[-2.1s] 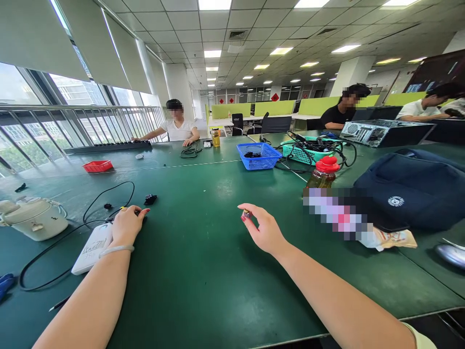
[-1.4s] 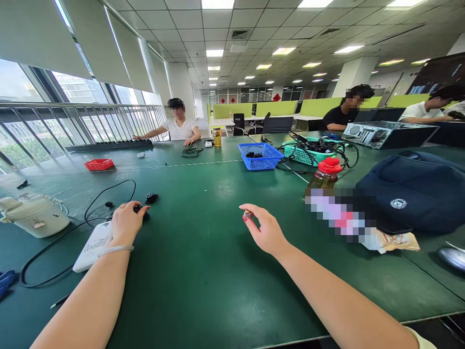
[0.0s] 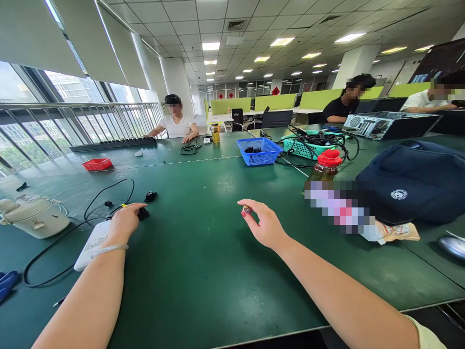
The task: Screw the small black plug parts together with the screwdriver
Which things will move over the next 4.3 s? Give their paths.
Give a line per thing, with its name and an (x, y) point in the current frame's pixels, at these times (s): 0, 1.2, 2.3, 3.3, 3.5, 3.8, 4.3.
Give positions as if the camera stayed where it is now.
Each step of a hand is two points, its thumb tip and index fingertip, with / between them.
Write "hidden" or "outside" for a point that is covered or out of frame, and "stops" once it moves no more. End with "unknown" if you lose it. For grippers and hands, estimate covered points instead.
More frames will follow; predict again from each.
black plug housing: (142, 213) (144, 212) (144, 214) (144, 211) (182, 200) (232, 216) (229, 219)
left hand: (135, 213)/(146, 206) (145, 213)/(141, 203) (142, 210)/(137, 206) (146, 210)/(140, 201) (175, 202)/(172, 189) (229, 221)/(234, 201) (233, 224)/(234, 204)
right hand: (246, 213)/(238, 205) (245, 213)/(237, 206) (245, 213)/(237, 206) (245, 214)/(236, 206) (245, 214)/(236, 206) (247, 211)/(240, 202) (254, 209)/(250, 205)

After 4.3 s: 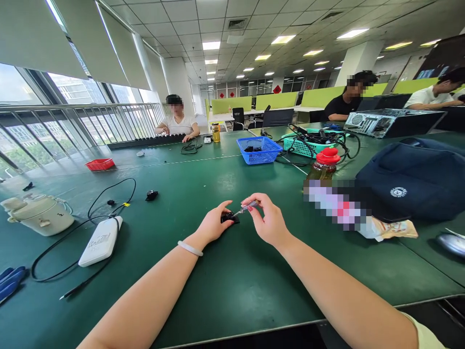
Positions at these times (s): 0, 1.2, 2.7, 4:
small clear-handled screwdriver: (246, 207) hidden (220, 237) hidden
left hand: (231, 222)/(233, 202) (231, 224)/(236, 212) (228, 222)/(235, 215) (231, 224)/(235, 216)
right hand: (252, 206)/(248, 203) (237, 229)/(227, 234) (225, 240)/(209, 244) (235, 224)/(225, 226)

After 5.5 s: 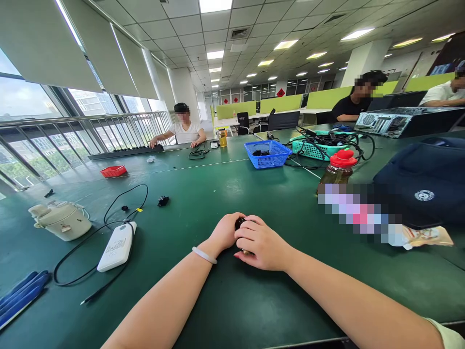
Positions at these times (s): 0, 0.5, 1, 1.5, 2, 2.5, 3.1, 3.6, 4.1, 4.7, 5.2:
small clear-handled screwdriver: (244, 248) (256, 237) (240, 252) (243, 249) (263, 217) (247, 247) (262, 220) (249, 242) (248, 242) (255, 237) (250, 243)
right hand: (235, 252)/(241, 251) (243, 237)/(254, 241) (234, 258)/(241, 253) (234, 252)/(242, 251) (261, 207)/(261, 220) (237, 243)/(245, 247) (253, 217)/(254, 224) (239, 243)/(246, 247) (237, 253)/(246, 247) (243, 238)/(252, 242) (237, 242)/(249, 246)

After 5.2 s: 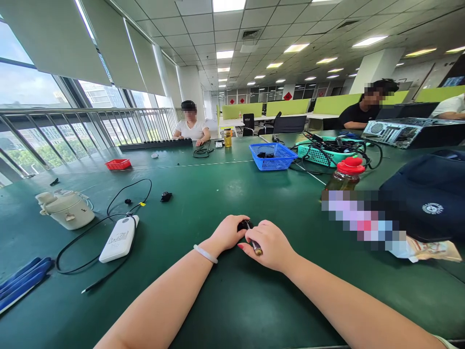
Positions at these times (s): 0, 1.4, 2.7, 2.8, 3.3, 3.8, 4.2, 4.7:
small clear-handled screwdriver: (254, 243) (261, 236) (269, 214) (268, 214) (266, 216) (258, 218) (268, 210) (258, 215)
black plug insert with metal contacts: hidden (249, 222) (259, 227) stops
right hand: (241, 242)/(252, 247) (253, 227)/(257, 240) (265, 213)/(261, 215) (265, 213)/(260, 217) (261, 215)/(259, 220) (248, 217)/(253, 221) (270, 208)/(273, 194) (254, 218)/(254, 213)

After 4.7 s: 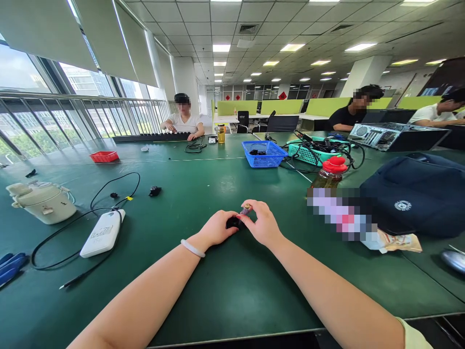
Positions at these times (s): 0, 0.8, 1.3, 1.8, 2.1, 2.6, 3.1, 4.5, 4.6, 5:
small clear-handled screwdriver: (245, 210) (250, 206) (243, 209) (257, 207) (264, 204) (262, 205) (271, 203) (268, 205) stops
black plug housing: (232, 222) (235, 223) (234, 223) (232, 217) (235, 224) (235, 222) (238, 221) (152, 198) (149, 198) (147, 213)
black plug insert with metal contacts: (246, 222) (246, 222) (246, 222) (246, 222) (246, 222) (245, 221) hidden hidden hidden (139, 199)
left hand: (236, 230)/(240, 220) (238, 230)/(241, 221) (238, 230)/(241, 223) (233, 219)/(236, 206) (219, 214)/(224, 212) (241, 223)/(241, 210) (243, 224)/(244, 222) (156, 198)/(154, 194) (154, 196)/(153, 192) (137, 197)/(141, 193)
right hand: (241, 213)/(241, 208) (250, 207)/(249, 196) (239, 213)/(239, 201) (254, 207)/(255, 196) (262, 199)/(263, 191) (260, 202)/(261, 193) (270, 196)/(272, 189) (266, 200)/(266, 192) stops

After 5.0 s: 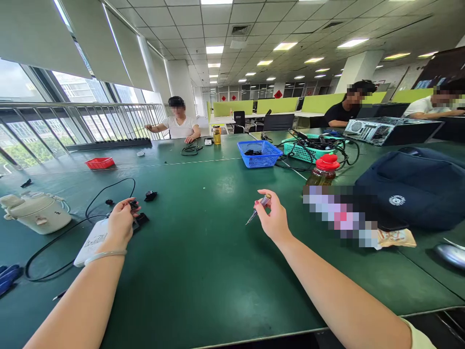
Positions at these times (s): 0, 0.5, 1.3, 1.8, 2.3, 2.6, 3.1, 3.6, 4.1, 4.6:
left hand: (131, 203)/(136, 199) (135, 214)/(142, 205) (137, 215)/(144, 207) (136, 215)/(144, 209) (136, 216)/(146, 209) (137, 216)/(147, 208) (135, 217)/(145, 209) (137, 216)/(148, 209) stops

